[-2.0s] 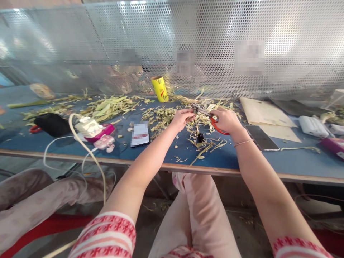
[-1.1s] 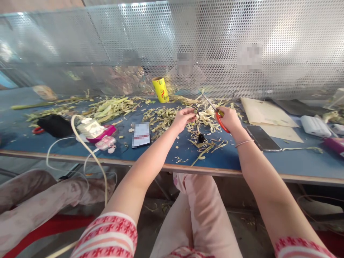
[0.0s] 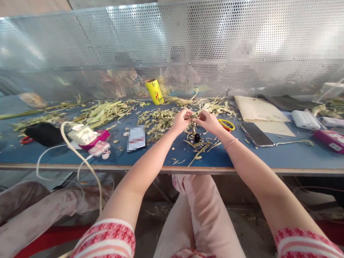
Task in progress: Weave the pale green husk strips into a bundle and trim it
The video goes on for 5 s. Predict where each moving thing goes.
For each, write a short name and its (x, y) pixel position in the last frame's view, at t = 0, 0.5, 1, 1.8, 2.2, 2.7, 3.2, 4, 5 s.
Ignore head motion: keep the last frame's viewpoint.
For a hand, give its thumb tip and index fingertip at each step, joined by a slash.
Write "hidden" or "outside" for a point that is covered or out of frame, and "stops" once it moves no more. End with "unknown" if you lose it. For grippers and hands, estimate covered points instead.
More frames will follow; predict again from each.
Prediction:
red and yellow handled scissors: (226, 125) (226, 125) (226, 125) (226, 125) (226, 125) (226, 125) (218, 126) (227, 125) (227, 125)
small woven husk bundle: (192, 118) (192, 117) (195, 117) (195, 118) (196, 117) (193, 114) (185, 113) (194, 115) (195, 116)
left hand: (194, 120)/(193, 114) (193, 119)/(188, 115) (196, 116)/(193, 116) (195, 118)/(194, 117) (196, 118)/(195, 118) (192, 112)/(191, 112) (184, 108)/(182, 110) (194, 115)/(191, 112) (196, 117)/(192, 116)
right hand: (193, 120)/(198, 118) (199, 118)/(198, 116) (195, 116)/(198, 118) (194, 119)/(195, 117) (195, 117)/(196, 117) (202, 117)/(203, 113) (217, 126)/(221, 118) (194, 115)/(195, 117) (196, 114)/(198, 117)

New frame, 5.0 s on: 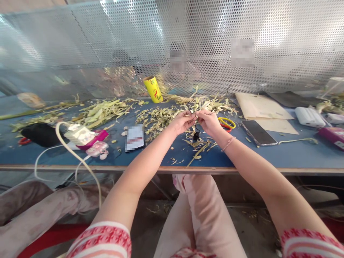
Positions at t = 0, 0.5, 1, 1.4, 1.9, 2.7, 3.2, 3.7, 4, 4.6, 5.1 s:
red and yellow handled scissors: (226, 124) (226, 124) (226, 124) (226, 124) (226, 124) (226, 124) (226, 124) (226, 124) (226, 124) (226, 124) (220, 121)
small woven husk bundle: (194, 114) (193, 113) (192, 112) (185, 113) (193, 114) (194, 113) (195, 113) (194, 113) (194, 114) (184, 110) (181, 111)
left hand: (195, 115)/(191, 114) (197, 117)/(194, 114) (198, 116)/(193, 111) (185, 114)/(185, 112) (196, 115)/(196, 115) (199, 115)/(196, 113) (200, 117)/(195, 114) (198, 116)/(193, 113) (198, 118)/(193, 114) (186, 110)/(182, 106) (185, 112)/(180, 109)
right hand: (195, 112)/(198, 115) (195, 112)/(198, 117) (193, 111)/(196, 119) (200, 106)/(203, 111) (193, 115)/(199, 115) (196, 113)/(198, 113) (196, 113)/(197, 113) (197, 115)/(197, 114) (196, 114)/(197, 115) (220, 117)/(219, 112) (216, 121)/(222, 121)

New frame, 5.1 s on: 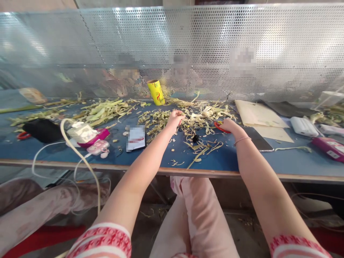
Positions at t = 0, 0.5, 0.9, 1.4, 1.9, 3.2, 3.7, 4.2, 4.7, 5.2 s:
red and yellow handled scissors: (220, 126) (212, 116) (202, 123) (200, 124) (201, 124) (202, 120) stops
left hand: (186, 116)/(181, 113) (183, 113)/(181, 111) (183, 109)/(180, 107) (185, 111)/(182, 108) unknown
right hand: (216, 126)/(222, 126) (206, 118)/(214, 115) (196, 125)/(202, 124) (194, 125)/(201, 126) (196, 125)/(206, 127) (197, 122)/(205, 125) (196, 122)/(203, 122) stops

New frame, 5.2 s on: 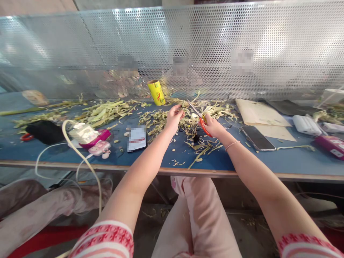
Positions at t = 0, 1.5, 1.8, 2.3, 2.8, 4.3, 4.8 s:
small woven husk bundle: (181, 109) (186, 112) (186, 112) (186, 112) (188, 113) stops
left hand: (184, 109)/(182, 105) (190, 115)/(188, 111) (190, 115)/(188, 111) (189, 114)/(187, 110) (192, 116)/(190, 112) (188, 115)/(187, 114) (191, 113)/(190, 115)

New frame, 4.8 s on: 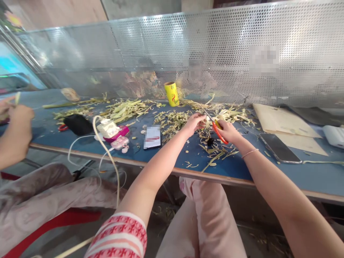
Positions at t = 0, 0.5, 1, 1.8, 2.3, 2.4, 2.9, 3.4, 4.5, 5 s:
red and yellow handled scissors: (215, 126) (217, 123) (221, 122) (225, 123) (224, 124) (222, 124) (234, 115) (237, 124) (216, 130) (220, 131)
small woven husk bundle: (203, 117) (202, 118) (193, 113) (182, 116) (187, 114) (189, 114) (196, 126) stops
left hand: (207, 116)/(205, 117) (204, 112)/(206, 121) (194, 110)/(196, 117) (183, 115)/(184, 116) unknown
right hand: (211, 127)/(219, 130) (216, 127)/(221, 125) (220, 126)/(224, 122) (225, 125)/(229, 125) (223, 124)/(227, 127) (222, 126)/(226, 126) (232, 119)/(237, 117) (239, 121)/(237, 124) (219, 129)/(222, 132) (223, 133)/(225, 131)

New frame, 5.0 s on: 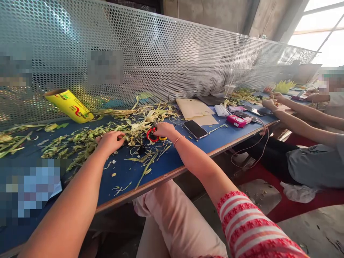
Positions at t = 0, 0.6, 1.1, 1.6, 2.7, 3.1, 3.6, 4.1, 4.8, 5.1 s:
red and yellow handled scissors: (152, 133) (154, 134) (153, 128) (155, 123) (154, 129) (160, 110) (169, 110) (163, 118) (167, 128) (177, 126)
small woven husk bundle: (120, 137) (120, 138) (121, 137) (121, 137) (120, 136) (111, 126) hidden hidden hidden hidden
right hand: (155, 134)/(157, 131) (156, 135)/(158, 133) (156, 128)/(158, 130) (157, 124)/(160, 126) (156, 130)/(158, 130) (158, 115)/(158, 114) (168, 111)/(167, 108) (162, 117)/(164, 116) (167, 124)/(168, 122) (157, 127)/(159, 122)

